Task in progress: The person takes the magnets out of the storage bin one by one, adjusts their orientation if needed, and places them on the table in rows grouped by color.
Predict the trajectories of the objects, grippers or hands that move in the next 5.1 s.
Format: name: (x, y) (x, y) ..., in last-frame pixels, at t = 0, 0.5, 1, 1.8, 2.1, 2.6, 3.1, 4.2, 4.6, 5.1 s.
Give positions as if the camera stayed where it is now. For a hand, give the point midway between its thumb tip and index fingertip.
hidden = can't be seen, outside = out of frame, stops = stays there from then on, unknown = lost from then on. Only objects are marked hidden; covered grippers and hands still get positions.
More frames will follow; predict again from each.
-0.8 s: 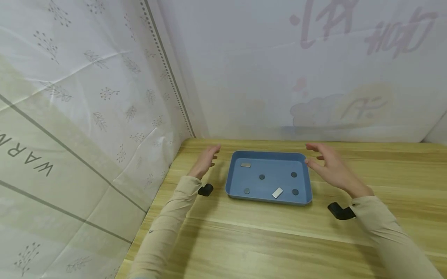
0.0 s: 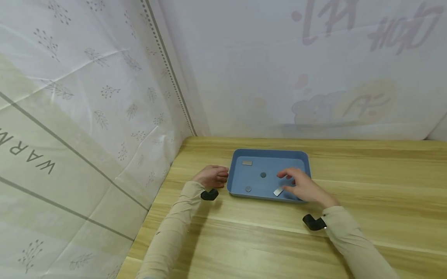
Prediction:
right hand: (276, 183) (274, 191) stops

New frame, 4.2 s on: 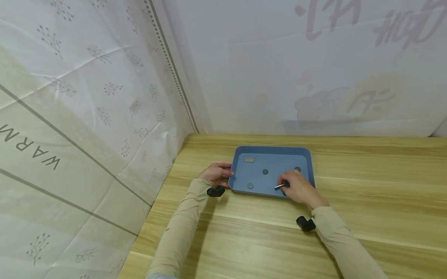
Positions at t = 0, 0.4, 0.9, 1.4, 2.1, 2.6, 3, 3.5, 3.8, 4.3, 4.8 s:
silver rectangular magnet: (280, 186) (280, 186) (280, 185) (280, 183) (280, 179) (282, 175) (284, 172) (286, 168) (287, 165) (293, 162) (304, 158)
right hand: (276, 189) (277, 189) (275, 190) (275, 187) (275, 181) (277, 177) (278, 173) (279, 170) (279, 168) (285, 164) (296, 160)

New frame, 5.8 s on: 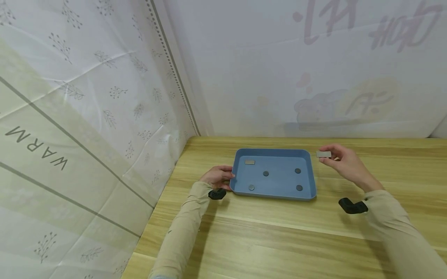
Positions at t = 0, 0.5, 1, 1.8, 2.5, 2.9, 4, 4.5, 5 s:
silver rectangular magnet: (324, 154) (330, 154) (331, 156) (329, 165) (327, 166) stops
right hand: (316, 155) (322, 156) (324, 157) (323, 166) (321, 168) stops

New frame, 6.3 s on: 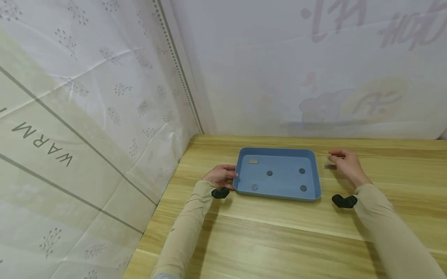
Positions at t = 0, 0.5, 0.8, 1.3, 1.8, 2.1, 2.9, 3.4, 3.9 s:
right hand: (324, 153) (292, 147) (274, 155) (257, 163) (253, 162) (250, 162) (249, 164) stops

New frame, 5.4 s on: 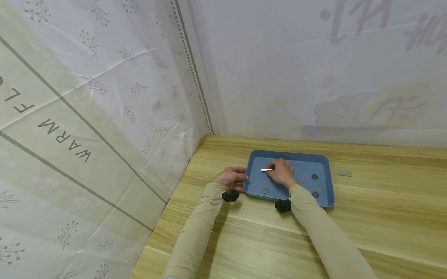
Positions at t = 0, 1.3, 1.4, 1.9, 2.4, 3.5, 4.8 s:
silver rectangular magnet: (266, 170) (269, 165) (270, 164) (279, 154) (296, 149) (329, 146) (377, 153)
right hand: (262, 172) (265, 166) (266, 164) (275, 154) (289, 150) (321, 146) (369, 153)

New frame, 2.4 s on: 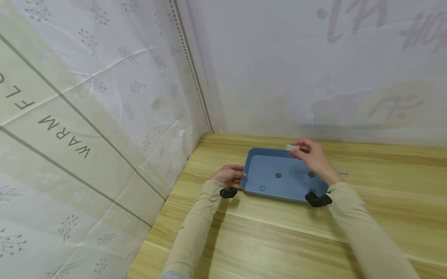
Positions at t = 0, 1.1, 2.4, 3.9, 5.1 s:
silver rectangular magnet: (293, 147) (325, 144) (373, 150) (374, 171) (376, 175)
right hand: (287, 148) (318, 144) (365, 151) (367, 171) (368, 175)

